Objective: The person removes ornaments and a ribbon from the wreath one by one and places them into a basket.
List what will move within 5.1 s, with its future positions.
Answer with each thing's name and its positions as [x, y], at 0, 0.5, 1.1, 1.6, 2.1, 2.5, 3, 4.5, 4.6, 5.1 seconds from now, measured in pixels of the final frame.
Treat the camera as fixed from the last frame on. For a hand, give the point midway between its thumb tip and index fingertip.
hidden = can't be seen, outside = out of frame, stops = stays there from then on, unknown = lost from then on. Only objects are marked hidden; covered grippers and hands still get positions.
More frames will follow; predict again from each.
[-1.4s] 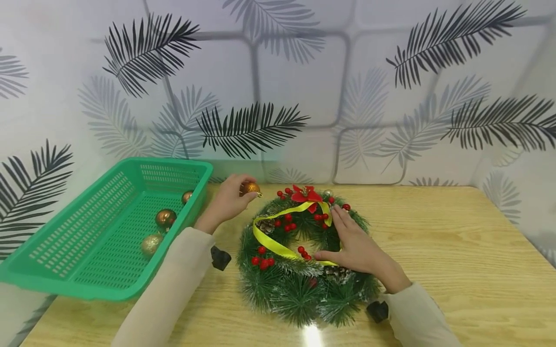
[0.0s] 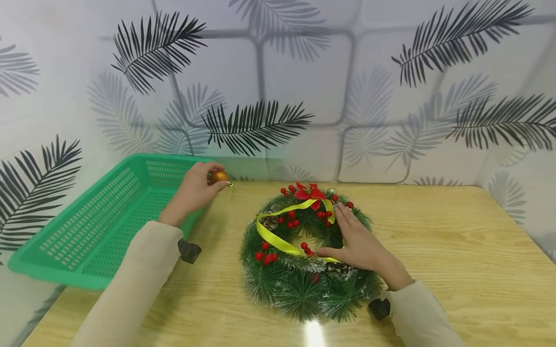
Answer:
orange ball ornament: [220, 177] [200, 176] [183, 174] [168, 175] [162, 183] [164, 191] [164, 196] hidden hidden hidden
left hand: [232, 176] [214, 176] [198, 173] [186, 174] [180, 181] [181, 188] [182, 193] [211, 176] [217, 176] [237, 185]

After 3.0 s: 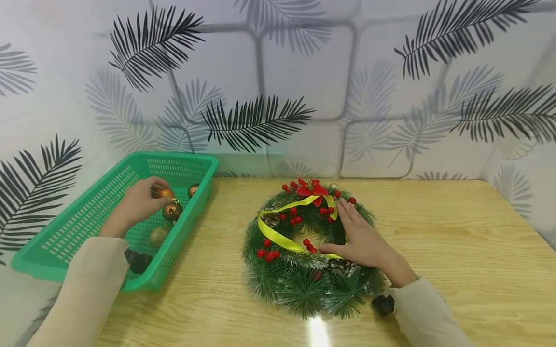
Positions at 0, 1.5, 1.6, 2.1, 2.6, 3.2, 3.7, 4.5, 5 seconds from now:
left hand: [182, 191] [211, 174] [217, 174] [238, 182] [247, 189] [251, 192] [252, 195] [252, 197] [257, 200]
right hand: [326, 219] [345, 213] [346, 213] [338, 219] [335, 222] [334, 218] [332, 216] [332, 207] [336, 219]

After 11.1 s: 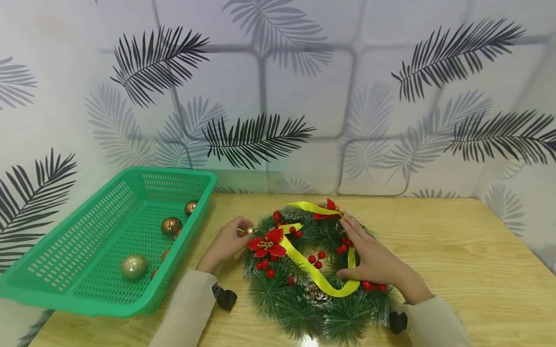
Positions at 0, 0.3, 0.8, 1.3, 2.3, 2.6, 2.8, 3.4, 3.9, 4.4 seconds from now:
small shiny gold ball ornament: [248, 231] [247, 231] [245, 227] [244, 220] [243, 212] [244, 209] [236, 207] [225, 206] [204, 196] [170, 190]
left hand: [257, 225] [258, 227] [255, 222] [255, 217] [252, 210] [250, 208] [244, 205] [234, 202] [215, 193] [186, 188]
right hand: [333, 238] [333, 239] [338, 224] [336, 233] [337, 234] unknown

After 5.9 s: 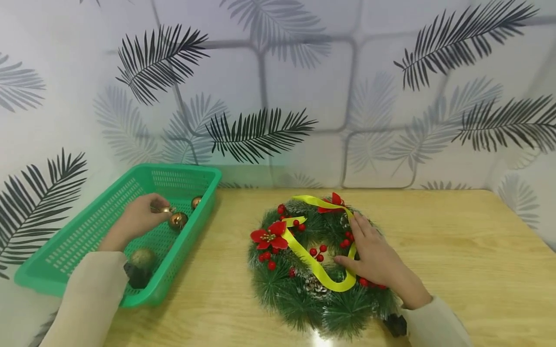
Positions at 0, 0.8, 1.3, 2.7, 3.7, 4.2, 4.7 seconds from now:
small shiny gold ball ornament: [165, 210] [164, 254] stops
left hand: [182, 207] [188, 202] [195, 193] [278, 201] [313, 241] [316, 255] [316, 253]

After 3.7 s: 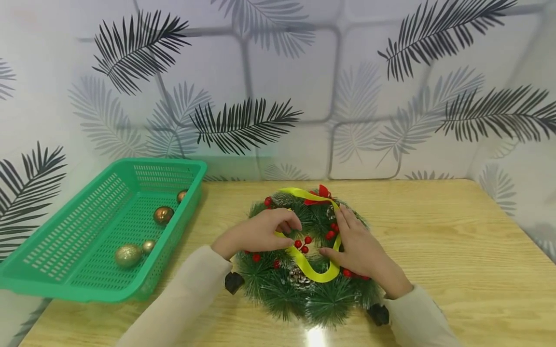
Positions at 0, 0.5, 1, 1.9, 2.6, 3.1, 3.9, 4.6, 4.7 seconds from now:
yellow ribbon: [303, 263] [303, 263] [305, 263] [310, 246] [312, 227] [307, 226] [306, 226] [307, 219] [308, 218]
left hand: [297, 231] [300, 245] [300, 244] [300, 223] [300, 193] [301, 194] [300, 212] [297, 205] [294, 203]

